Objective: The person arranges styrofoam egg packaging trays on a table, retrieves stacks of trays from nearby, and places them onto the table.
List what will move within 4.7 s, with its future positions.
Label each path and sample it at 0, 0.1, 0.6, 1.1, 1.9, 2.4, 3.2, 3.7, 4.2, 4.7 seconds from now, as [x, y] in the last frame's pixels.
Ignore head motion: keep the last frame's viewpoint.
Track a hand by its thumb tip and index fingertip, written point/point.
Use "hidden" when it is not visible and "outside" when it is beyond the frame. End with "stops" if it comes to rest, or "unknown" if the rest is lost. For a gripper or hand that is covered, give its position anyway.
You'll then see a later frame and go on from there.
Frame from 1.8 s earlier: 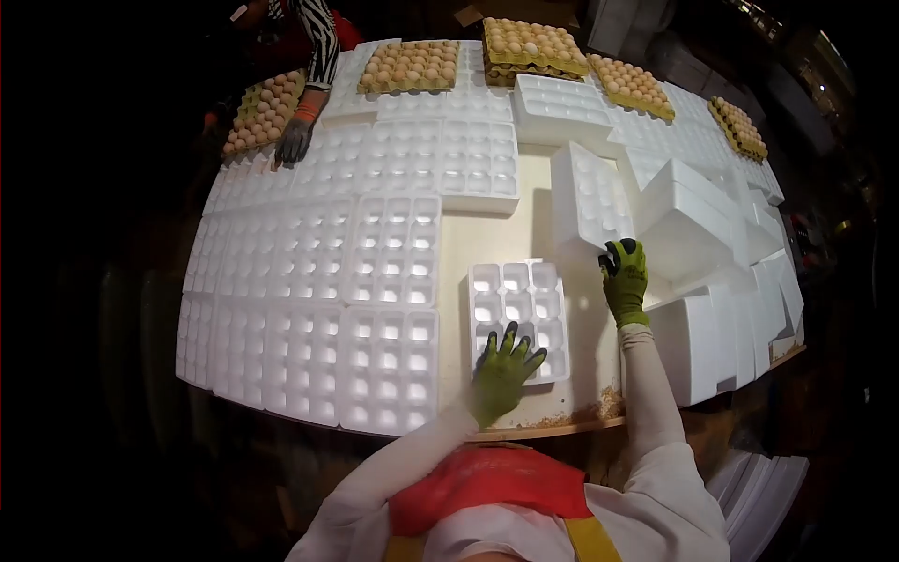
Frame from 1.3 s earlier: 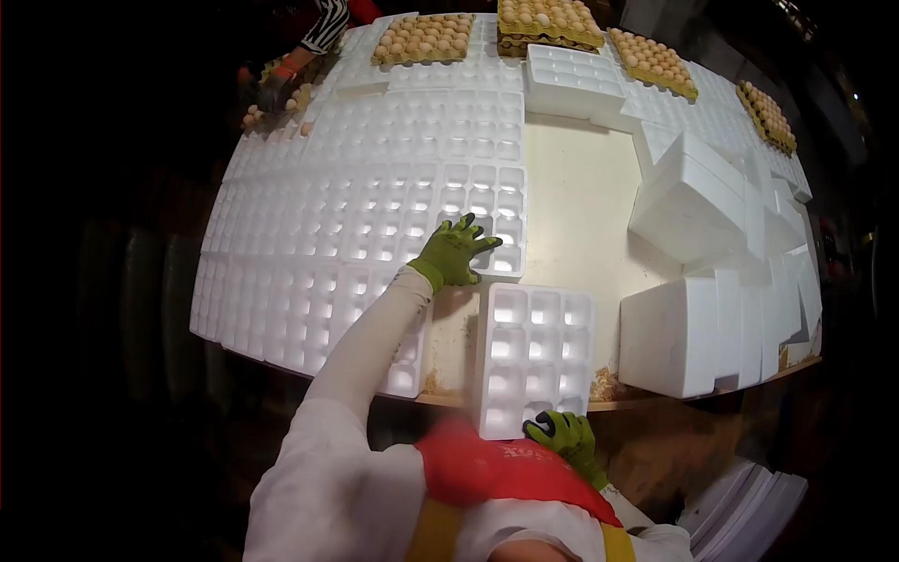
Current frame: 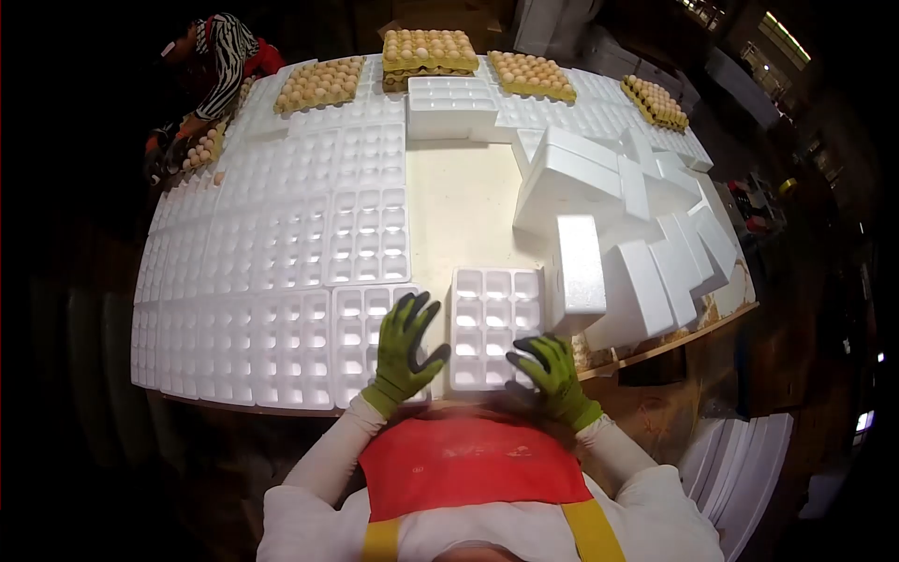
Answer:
white foam egg tray: [497, 327] [494, 326] [481, 328] [480, 327] [472, 333] [472, 333] [472, 333] [472, 333] [491, 327] [477, 332]
white foam egg tray: hidden hidden [557, 226] [460, 174] [445, 165] [442, 156] stops
white foam egg tray: [569, 176] [569, 176] [569, 176] [569, 176] [561, 147] [542, 173] [509, 164] stops
white foam egg tray: [451, 105] [451, 105] [451, 105] [451, 105] [451, 105] [462, 92] [485, 212] [451, 227] stops
left hand: [445, 348]/[437, 304] [500, 375]/[500, 325] [512, 361]/[501, 318] [475, 298]/[467, 262] [461, 178]/[451, 163] [443, 116]/[453, 98] [544, 240]/[528, 217] [516, 251]/[492, 228] [506, 244]/[502, 237] [507, 248]/[498, 240]
right hand: [513, 380]/[511, 354] [542, 287]/[556, 246] [577, 242]/[565, 186] [453, 228]/[435, 194] [536, 186]/[543, 163] [564, 218]/[555, 212] [590, 158]/[592, 142] [591, 307]/[579, 293] [503, 405]/[488, 394] [500, 407]/[490, 396]

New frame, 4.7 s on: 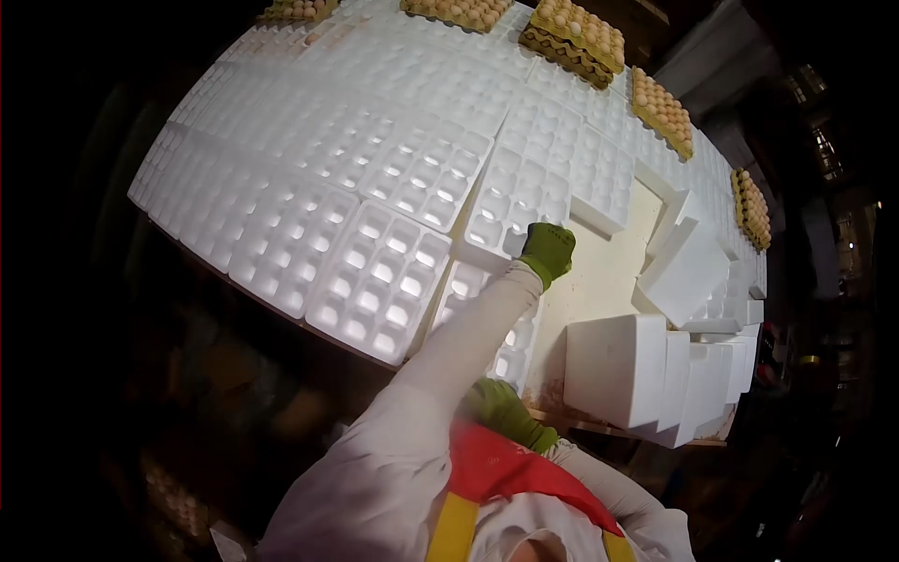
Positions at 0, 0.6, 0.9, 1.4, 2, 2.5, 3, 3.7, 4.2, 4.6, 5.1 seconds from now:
white foam egg tray: [615, 370] [615, 370] [615, 370] [615, 370] [615, 370] [606, 377] [591, 265] [582, 250] stops
white foam egg tray: [674, 379] [674, 379] [674, 379] [674, 379] [674, 379] [651, 370] [632, 404] [558, 363] [564, 350] [557, 353] [552, 353]
left hand: [558, 258]/[554, 246] [474, 256]/[480, 226] [461, 342]/[471, 306] [464, 329]/[476, 296] [465, 334]/[478, 295] [606, 358]/[644, 343] [577, 325]/[592, 297] [547, 287]/[565, 274] [545, 395]/[561, 365] [540, 389]/[559, 362] [539, 388]/[553, 363]
right hand: [464, 410]/[461, 394] [457, 409]/[453, 387] [503, 366]/[545, 340] [502, 339]/[522, 320] [538, 388]/[578, 355] [686, 394]/[711, 376] [649, 436]/[666, 398] [554, 440]/[552, 418] [545, 435]/[544, 413] [555, 391]/[590, 362] [612, 409]/[647, 378]

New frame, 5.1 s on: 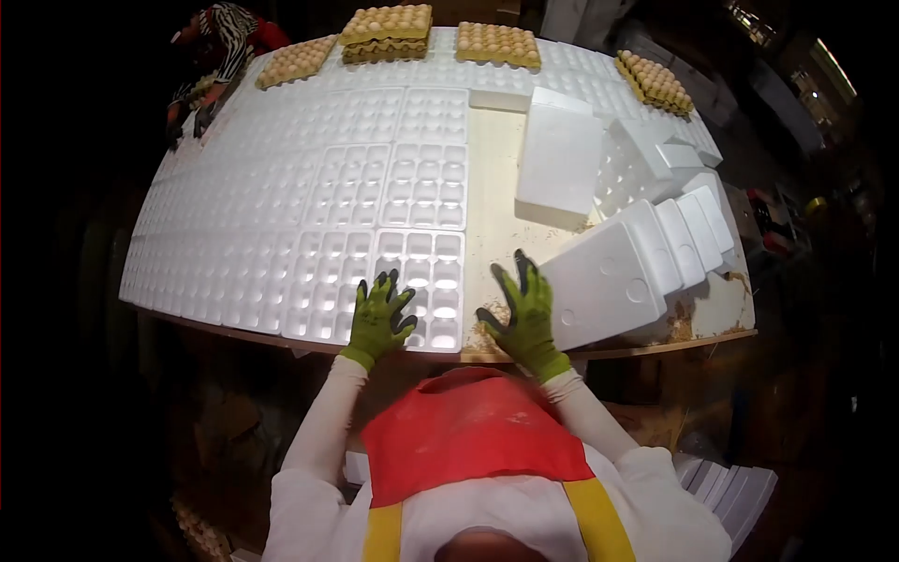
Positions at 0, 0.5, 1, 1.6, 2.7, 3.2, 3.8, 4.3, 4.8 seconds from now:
white foam egg tray: [601, 288] [546, 310] [528, 335] [577, 267] stops
white foam egg tray: [558, 166] [558, 166] [555, 228] [663, 150] [628, 122] [653, 113] [656, 130] [679, 143] [631, 114]
broken white foam egg tray: [562, 101] [562, 101] [562, 101] [555, 152] [515, 133] [485, 69] [479, 52] stops
long foam fragment: hidden hidden hidden hidden [567, 144] [567, 144] [567, 144] [579, 160] hidden
left hand: [410, 324]/[411, 293] [533, 300]/[572, 243] [531, 347]/[536, 304] [534, 183]/[550, 149] [498, 159]/[498, 143] [485, 103]/[482, 90] [544, 213]/[544, 199] [579, 180]/[581, 174] [586, 222]/[583, 215]
right hand: [481, 314]/[499, 263] [603, 188]/[617, 150] [583, 219]/[571, 176] [703, 192]/[729, 172] [637, 141]/[672, 116] [666, 149]/[705, 130] [673, 161]/[707, 151] [703, 206]/[722, 189] [652, 147]/[688, 127]

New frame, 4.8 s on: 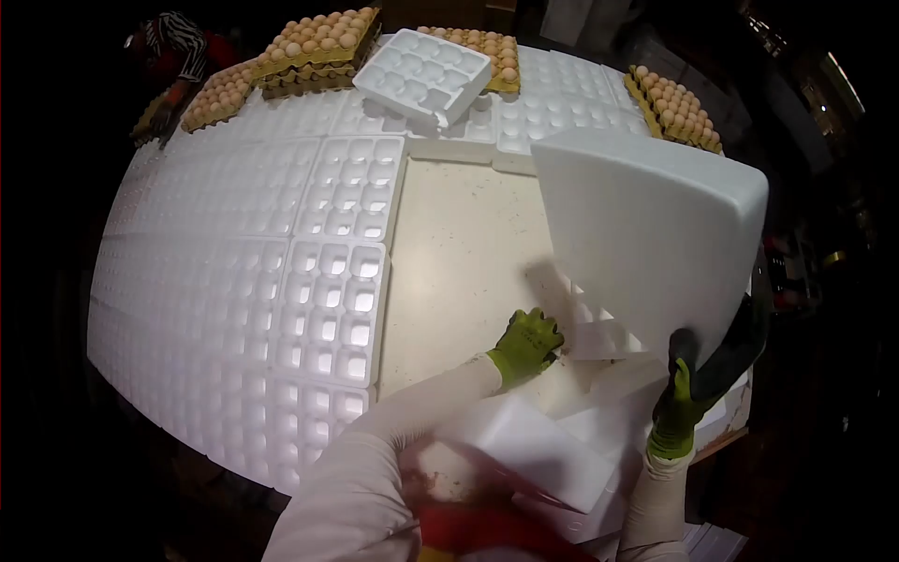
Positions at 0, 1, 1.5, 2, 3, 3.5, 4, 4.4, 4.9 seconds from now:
white foam egg tray: [649, 239] [446, 207] stops
broken white foam egg tray: [421, 79] [421, 79] [421, 79] [423, 77] [511, 105] [696, 188] [546, 208] [229, 347] [170, 468]
white foam egg tray: [604, 323] [604, 323] [604, 323] [550, 351] [597, 341] [613, 371] stops
left hand: [549, 356]/[548, 343] [267, 548]/[265, 553] [183, 479]/[189, 467] [411, 113]/[399, 112] [499, 194]/[514, 180] [657, 314]/[687, 311] [563, 331]/[601, 284] [240, 498]/[221, 472] [185, 519]/[174, 510]
right hand: [669, 335]/[746, 302] [545, 245]/[557, 192] [621, 308]/[633, 264] [520, 317]/[537, 280] [524, 318]/[543, 283] [743, 277]/[725, 264] [632, 306]/[611, 285] [320, 435]/[292, 374] [188, 515]/[191, 489]

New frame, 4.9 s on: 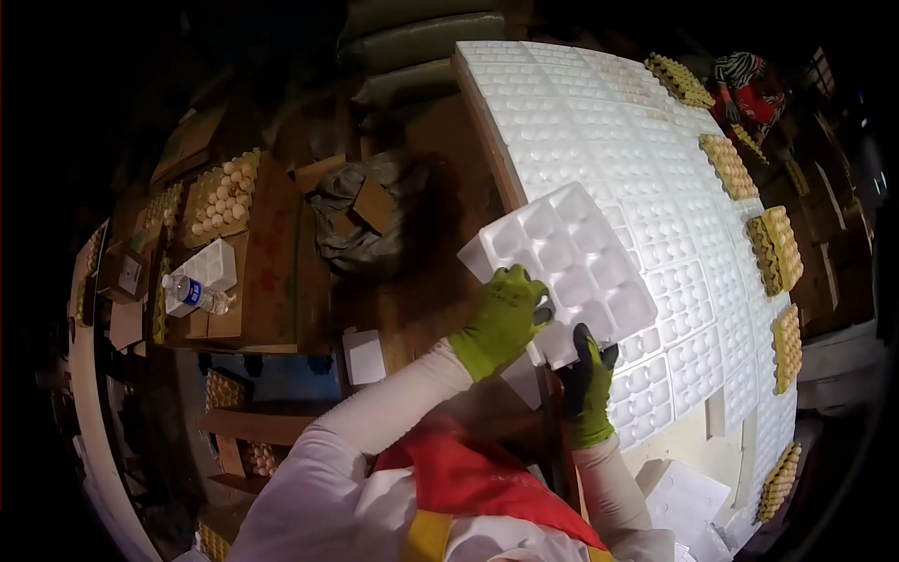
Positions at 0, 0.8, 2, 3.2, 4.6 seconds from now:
white foam egg tray: [685, 499] hidden hidden [665, 499] [699, 434]
white foam egg tray: hidden hidden hidden [626, 557] [649, 534]
broken white foam egg tray: [566, 271] [436, 159] hidden hidden hidden
left hand: [547, 319]/[542, 295] [380, 205]/[388, 155] [381, 83]/[378, 72] [688, 520]/[710, 519] [670, 462]/[692, 466]
right hand: [580, 335]/[593, 325] [469, 185]/[469, 177] [477, 172]/[506, 173] [590, 558]/outside outside/[636, 550]

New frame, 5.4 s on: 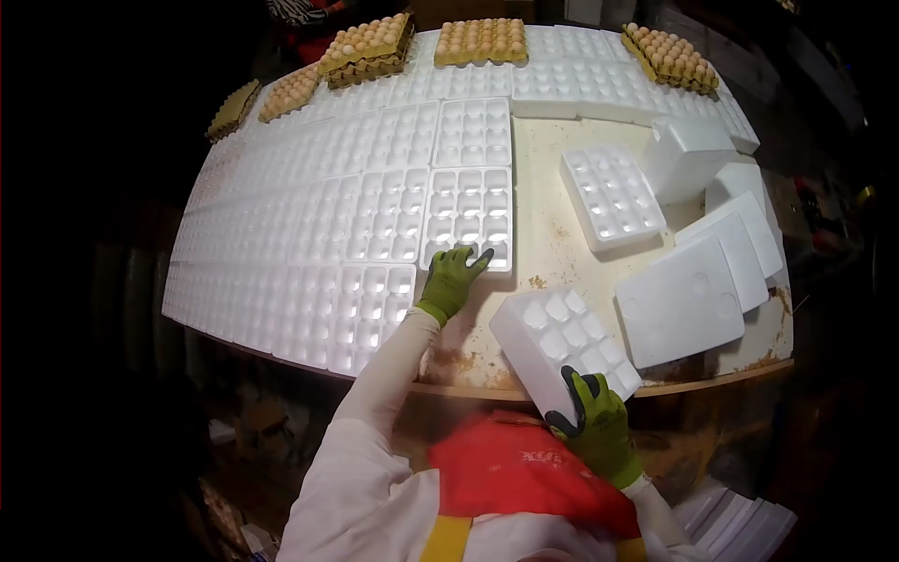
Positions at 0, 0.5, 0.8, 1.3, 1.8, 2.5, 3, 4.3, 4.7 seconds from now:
white foam egg tray: [565, 351] [458, 347] [488, 358] [468, 330] [462, 325] stops
white foam egg tray: [612, 197] [612, 197] [612, 197] [612, 197] [612, 197] [551, 129] stops
white foam egg tray: [678, 302] [678, 302] [678, 302] [678, 302] [678, 302] [678, 302] [642, 344] [558, 207] [571, 211]
white foam egg tray: [733, 260] [733, 260] [733, 260] [733, 260] [733, 260] [733, 260] [733, 260] [673, 320] [561, 327]
left hand: [466, 275]/[491, 253] [403, 350]/[385, 312] [437, 365]/[425, 328] [438, 339]/[441, 315] [438, 295]/[443, 273] [484, 239]/[473, 202] [634, 357]/[659, 294] [567, 270]/[568, 226] [520, 311]/[524, 275]
right hand: [551, 418]/[570, 372] [426, 429]/[418, 389] [535, 356]/[559, 317] [504, 309]/[517, 295] [561, 257]/[592, 224] [520, 172]/[534, 138] [674, 374]/[677, 342] [689, 375]/[706, 344] [622, 347]/[605, 335]

